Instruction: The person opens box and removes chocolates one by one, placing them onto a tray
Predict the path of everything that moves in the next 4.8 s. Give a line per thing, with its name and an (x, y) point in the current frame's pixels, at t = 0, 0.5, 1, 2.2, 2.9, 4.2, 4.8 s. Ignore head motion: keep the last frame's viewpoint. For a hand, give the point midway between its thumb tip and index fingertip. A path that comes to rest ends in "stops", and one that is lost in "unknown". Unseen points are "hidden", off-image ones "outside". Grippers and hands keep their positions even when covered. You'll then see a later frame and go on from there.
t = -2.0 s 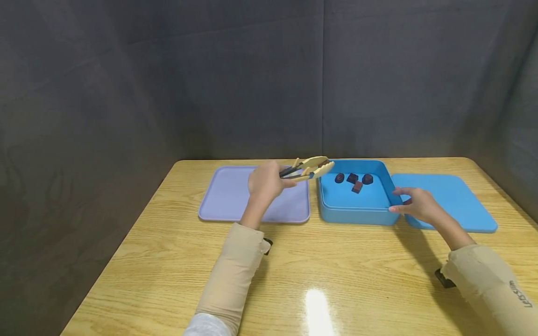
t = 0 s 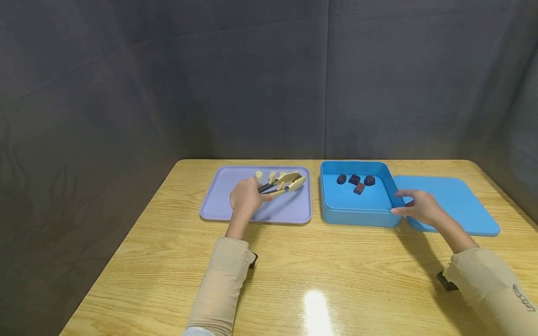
yellow and black tongs: (279, 185) (278, 188) (277, 189) (279, 181) (292, 178) (321, 185) (330, 188)
left hand: (270, 192) (269, 196) (268, 197) (268, 194) (281, 191) (306, 195) (314, 197)

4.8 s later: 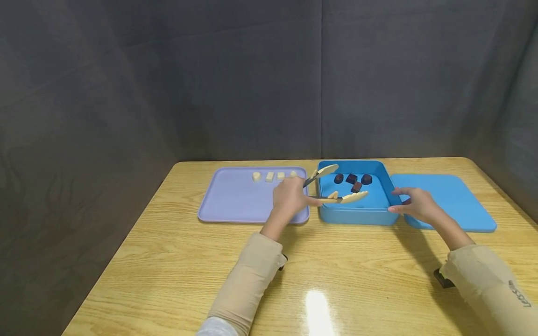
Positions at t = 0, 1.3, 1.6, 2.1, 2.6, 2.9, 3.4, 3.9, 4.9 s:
yellow and black tongs: (327, 188) (337, 192) (338, 193) (339, 193) (341, 193) (341, 192) (340, 192) (341, 191) (340, 185)
left hand: (312, 197) (324, 201) (325, 202) (328, 203) (328, 201) (329, 201) (330, 200) (328, 200) (324, 197)

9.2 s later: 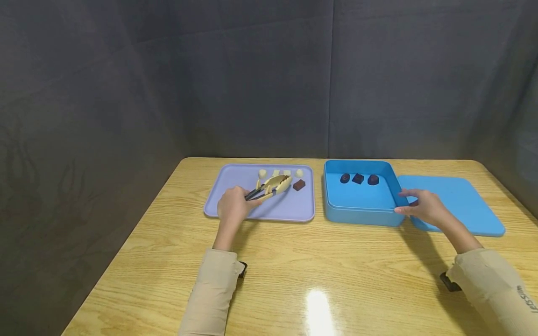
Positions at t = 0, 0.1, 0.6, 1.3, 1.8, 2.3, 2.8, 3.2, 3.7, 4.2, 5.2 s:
yellow and black tongs: (267, 189) (266, 190) (267, 192) (266, 192) (265, 187) (270, 182) (282, 180) (291, 179) (301, 180) (307, 181) (325, 183)
left hand: (260, 199) (260, 200) (259, 201) (258, 203) (258, 200) (260, 197) (272, 192) (279, 191) (288, 192) (293, 193) (311, 194)

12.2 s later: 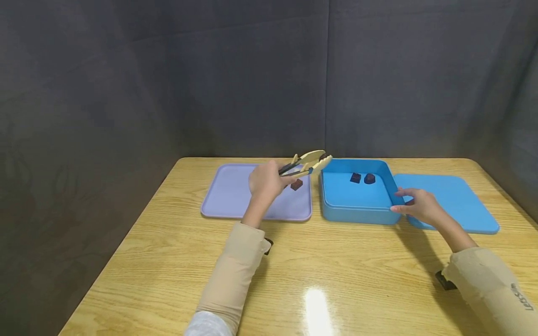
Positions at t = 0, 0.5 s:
yellow and black tongs: (303, 166) (289, 171)
dark oval chocolate: (324, 156) (310, 161)
left hand: (293, 177) (278, 182)

